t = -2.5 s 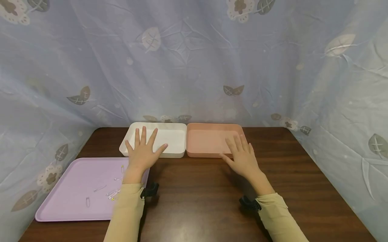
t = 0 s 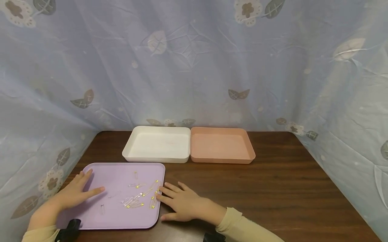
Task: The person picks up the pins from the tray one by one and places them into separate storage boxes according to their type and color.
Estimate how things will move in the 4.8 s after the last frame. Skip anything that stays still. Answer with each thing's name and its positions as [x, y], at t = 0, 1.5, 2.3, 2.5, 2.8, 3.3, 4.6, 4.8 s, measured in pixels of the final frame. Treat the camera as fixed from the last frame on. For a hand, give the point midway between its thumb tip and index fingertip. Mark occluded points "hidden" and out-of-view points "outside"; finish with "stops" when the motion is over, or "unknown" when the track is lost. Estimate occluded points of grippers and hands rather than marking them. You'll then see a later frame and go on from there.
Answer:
purple plastic tray: [115, 195] [196, 192] [209, 188] stops
silver safety pin: [132, 185] [132, 185] [132, 185] [132, 185] [132, 185] [132, 185] [219, 178] [219, 178]
left hand: [97, 177] [164, 195] [175, 196] stops

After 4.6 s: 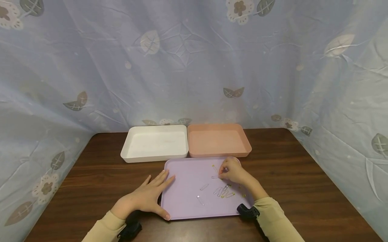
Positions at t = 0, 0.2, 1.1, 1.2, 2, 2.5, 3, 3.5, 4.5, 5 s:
silver safety pin: [215, 177] [215, 176] [207, 170] [205, 167] [185, 147] [180, 141] [179, 136] stops
right hand: [219, 176] [219, 176] [212, 170] [210, 167] [191, 148] [185, 142] [183, 137] [181, 135] [179, 133] [181, 128]

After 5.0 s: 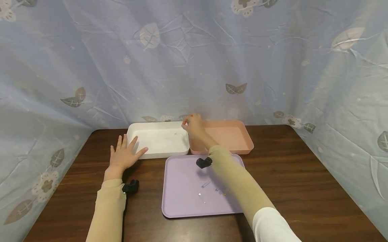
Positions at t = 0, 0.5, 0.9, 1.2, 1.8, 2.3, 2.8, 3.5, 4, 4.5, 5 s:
silver safety pin: [206, 184] [206, 184] [206, 184] [206, 184] [206, 184] [206, 184] [205, 185] [206, 186] [206, 179] [202, 165] [184, 150]
right hand: [182, 125] [192, 128] [201, 137] [209, 149] [209, 168] [208, 181] [209, 183] [212, 184] [211, 181] [207, 168] [190, 152]

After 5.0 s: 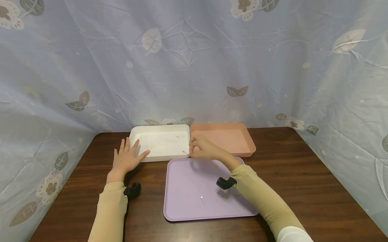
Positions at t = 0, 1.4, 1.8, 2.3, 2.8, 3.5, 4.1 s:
silver safety pin: [186, 153] [172, 135] [172, 141] stops
right hand: [192, 155] [175, 137] [174, 136] [178, 136] [189, 143] [200, 164] [199, 192]

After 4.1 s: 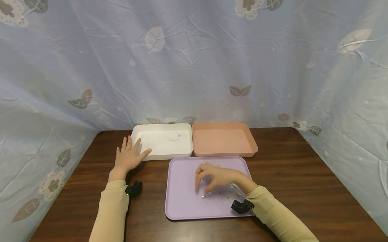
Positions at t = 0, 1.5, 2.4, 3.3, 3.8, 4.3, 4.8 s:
silver safety pin: [205, 200] [205, 199] [199, 198] [196, 187] [189, 169] [182, 156] [178, 146]
right hand: [201, 192] [203, 196] [204, 193] [198, 182] [190, 166] [183, 153] [179, 143]

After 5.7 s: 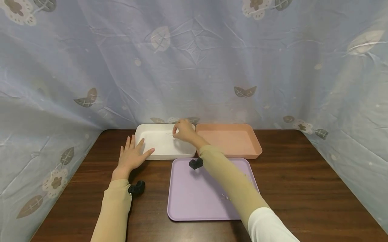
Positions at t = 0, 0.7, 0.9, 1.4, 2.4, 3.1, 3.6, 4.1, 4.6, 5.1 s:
silver safety pin: [173, 138] [169, 138] [168, 145] stops
right hand: [174, 135] [169, 134] [170, 134] [174, 135] [198, 144] [221, 160] [227, 173] [226, 189] [226, 192] [227, 192]

